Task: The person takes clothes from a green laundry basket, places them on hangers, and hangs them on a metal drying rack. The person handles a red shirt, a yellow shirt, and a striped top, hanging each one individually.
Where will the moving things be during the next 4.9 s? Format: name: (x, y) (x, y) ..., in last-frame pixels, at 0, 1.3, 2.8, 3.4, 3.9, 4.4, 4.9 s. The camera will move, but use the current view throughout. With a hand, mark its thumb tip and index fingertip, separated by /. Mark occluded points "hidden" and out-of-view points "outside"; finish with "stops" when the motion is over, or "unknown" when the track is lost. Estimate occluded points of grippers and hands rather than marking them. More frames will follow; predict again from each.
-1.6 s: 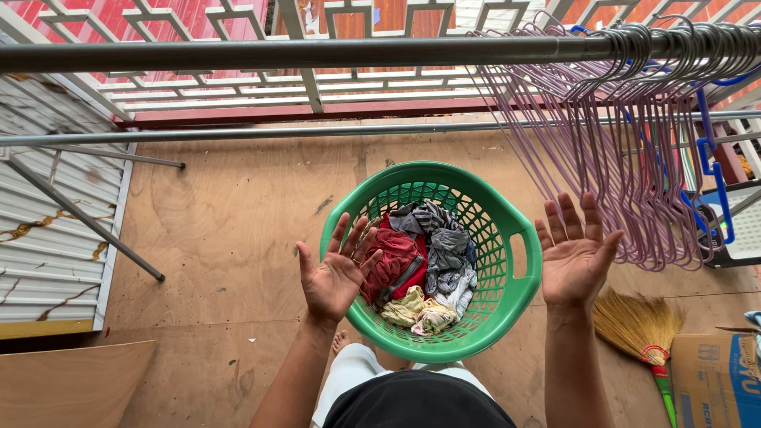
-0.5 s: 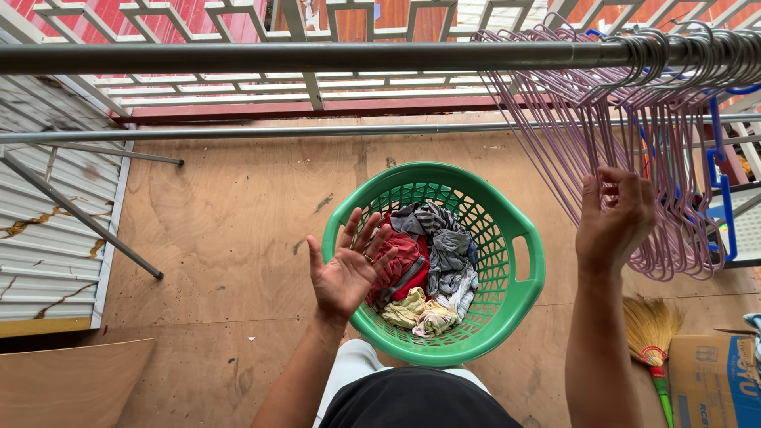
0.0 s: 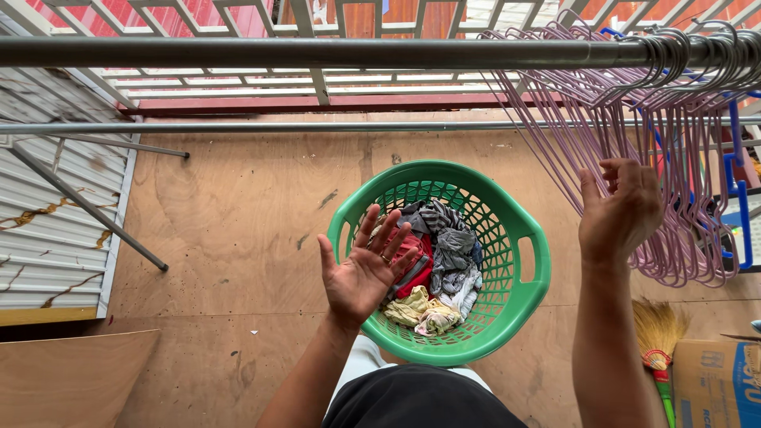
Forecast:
coral red t-shirt: (404, 253) (404, 253) (390, 239) (406, 246) (412, 244) (410, 256) (401, 269)
pink wire hanger: (606, 149) (607, 138) (459, 241) (437, 204) (540, 193) (508, 243) (476, 258)
left hand: (316, 233)/(376, 207) (349, 248)/(395, 220) (396, 230)/(395, 233) (370, 227)/(379, 207) (343, 211)/(354, 203) (360, 185)/(362, 184) (354, 219)/(355, 210)
right hand: (583, 173)/(604, 171) (611, 163)/(605, 152) (458, 256)/(470, 248) (455, 225)/(464, 227) (532, 213)/(543, 218) (509, 250)/(523, 252) (492, 284)/(503, 273)

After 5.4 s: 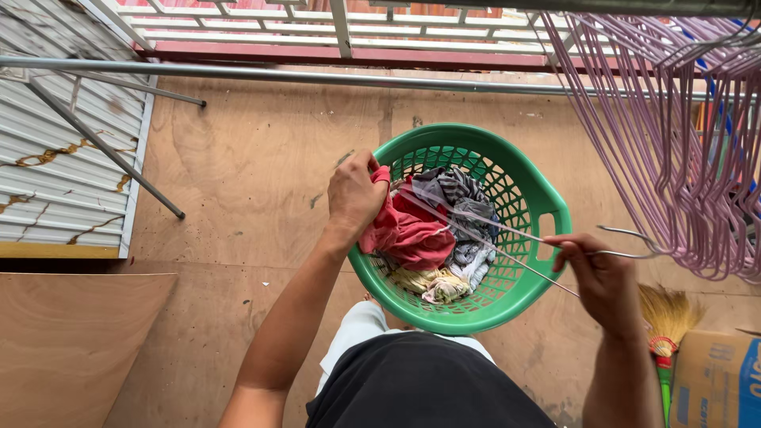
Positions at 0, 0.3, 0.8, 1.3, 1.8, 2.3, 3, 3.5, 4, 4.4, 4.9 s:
coral red t-shirt: (407, 228) (417, 232) (405, 216) (411, 231) (399, 225) (398, 216) (398, 218) (410, 224) (413, 216) (426, 213) (425, 213)
pink wire hanger: (523, 244) (480, 233) (456, 216) (453, 214) (446, 188) (461, 158) (421, 176) (418, 176) (413, 167) (405, 159) (417, 159)
left hand: (386, 168)/(374, 169) (400, 167)/(391, 162) (440, 179)/(430, 172) (447, 209)/(442, 194) (447, 182)/(445, 176) (440, 146)/(432, 142) (393, 161)/(385, 159) (390, 167)/(386, 162) (381, 162)/(382, 161) (376, 149)/(383, 150) (381, 148)/(390, 148)
right hand: (565, 243)/(550, 240) (506, 230)/(493, 226) (467, 206)/(456, 203) (478, 194)/(464, 198) (485, 171)/(498, 160) (430, 205)/(437, 182) (513, 233)/(515, 217) (530, 222)/(541, 213) (526, 182)/(526, 155) (513, 162)/(517, 159) (524, 155)/(518, 155)

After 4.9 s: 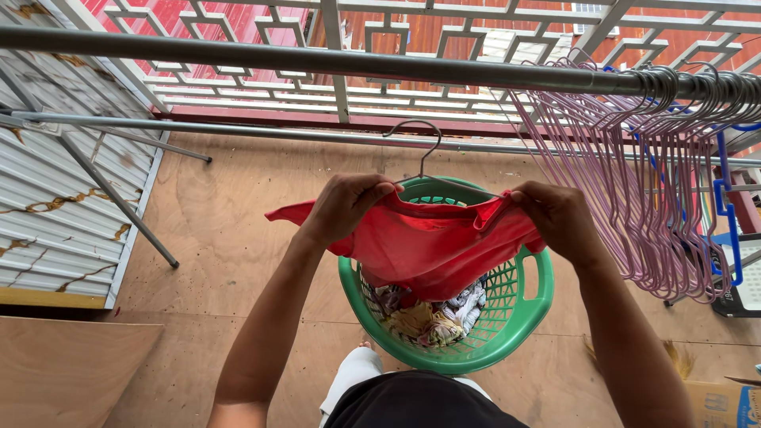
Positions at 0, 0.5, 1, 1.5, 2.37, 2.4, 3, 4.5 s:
coral red t-shirt: (428, 245) (433, 231) (387, 208) (211, 222) (268, 232) (263, 229) (241, 234) (269, 250)
pink wire hanger: (420, 196) (446, 174) (398, 123) (215, 126) (261, 189) (258, 187) (242, 190) (286, 198)
left hand: (388, 186)/(396, 187) (392, 177)/(396, 162) (263, 144)/(258, 146) outside (189, 195)/(182, 192) (190, 195)/(183, 193) (178, 190)/(171, 194) (180, 197)/(178, 196)
right hand: (515, 193)/(511, 194) (517, 188)/(518, 180) (494, 137)/(492, 132) (331, 131)/(335, 135) (337, 187)/(342, 181) (337, 190)/(341, 184) (351, 205)/(349, 199) (304, 182)/(298, 180)

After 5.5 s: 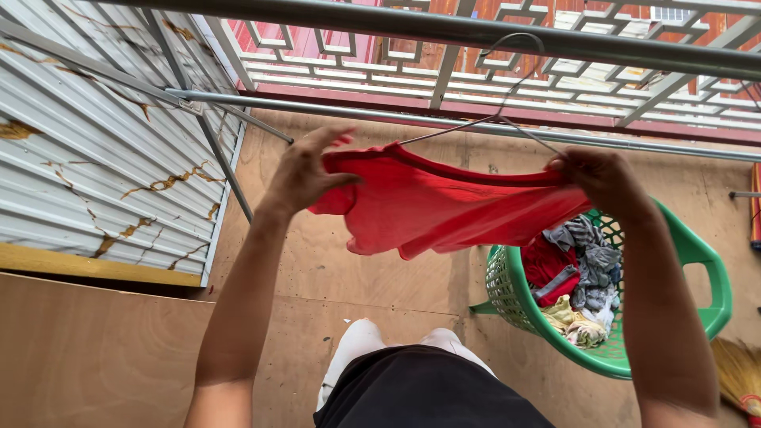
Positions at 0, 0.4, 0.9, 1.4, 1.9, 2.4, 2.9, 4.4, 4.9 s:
coral red t-shirt: (446, 208) (466, 202) (451, 202) (440, 207) (420, 233) (341, 276) (237, 292) (135, 135) (204, 178)
pink wire hanger: (487, 143) (515, 128) (472, 116) (477, 123) (454, 172) (333, 185) (208, 168) (75, 70) (60, 46)
left hand: (357, 175)/(351, 143) (343, 174)/(334, 127) (375, 125)/(374, 128) (360, 124)/(360, 112) (352, 155)/(355, 146) (284, 151)/(273, 133) (228, 152)/(224, 138) (118, 100)/(74, 74) (324, 149)/(310, 121)
right hand: (557, 165)/(549, 165) (588, 151)/(581, 153) (584, 165)/(579, 156) (596, 176)/(595, 168) (553, 238)/(534, 228) (401, 258)/(407, 261) (281, 228)/(273, 227) (333, 205)/(333, 209) (448, 198)/(445, 190)

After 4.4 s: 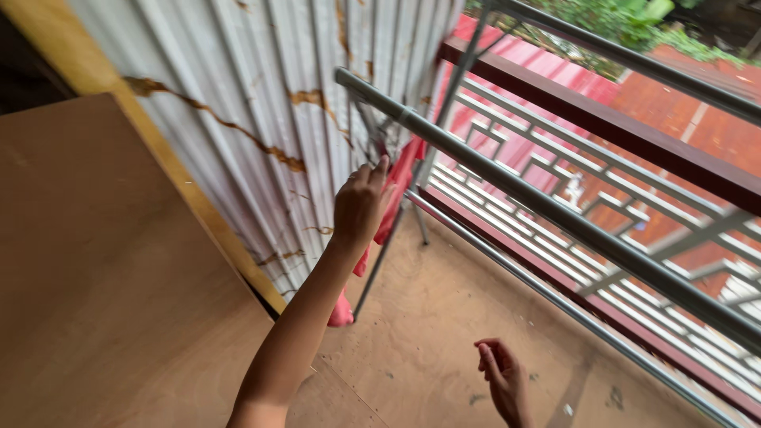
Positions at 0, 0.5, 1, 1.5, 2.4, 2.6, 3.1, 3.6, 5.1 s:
coral red t-shirt: (386, 214) (372, 227) stops
pink wire hanger: (390, 160) (404, 152) hidden hidden hidden hidden hidden hidden hidden
left hand: (394, 187)/(383, 159) (537, 318)/(529, 282) outside outside outside outside outside outside outside
right hand: (483, 346)/(477, 347) (618, 426)/(611, 411) outside outside outside outside outside outside outside

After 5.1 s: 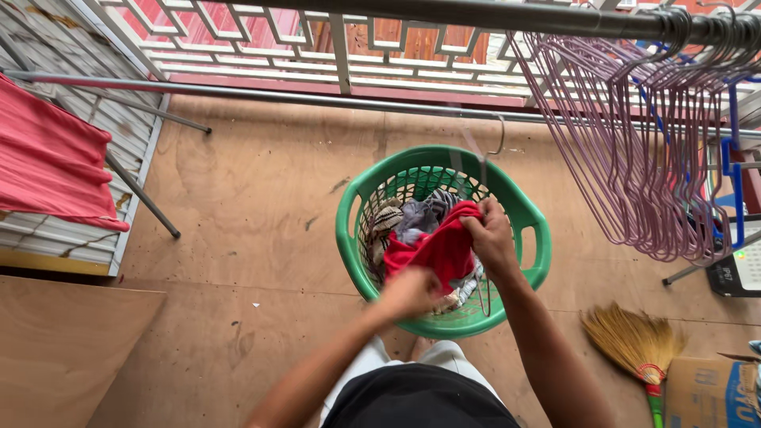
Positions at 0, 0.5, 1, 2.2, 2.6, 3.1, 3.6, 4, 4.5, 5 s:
red garment with gray trim: (438, 252) (441, 226) (431, 233) (402, 213) (383, 214) (383, 212) (382, 215) (389, 221) (386, 222) (374, 229)
pink wire hanger: (480, 202) (512, 197) (534, 202) (504, 185) (488, 192) (476, 221) (479, 222) (483, 224) (502, 230) (446, 218)
left hand: (447, 300)/(440, 287) (440, 240)/(428, 230) (360, 224)/(364, 218) (354, 152)/(349, 150) (379, 138)/(373, 136) (380, 134)/(374, 135) (378, 135)/(372, 134) (391, 149)/(385, 145) (385, 148)/(381, 145) (399, 173)/(392, 179)
right hand: (461, 214)/(474, 213) (499, 198)/(504, 199) (526, 206)/(531, 210) (496, 212)/(514, 204) (541, 224)/(530, 214) (524, 236)/(514, 224) (528, 247)/(519, 233) (530, 249)/(512, 240) (558, 244)/(535, 238) (481, 227)/(465, 225)

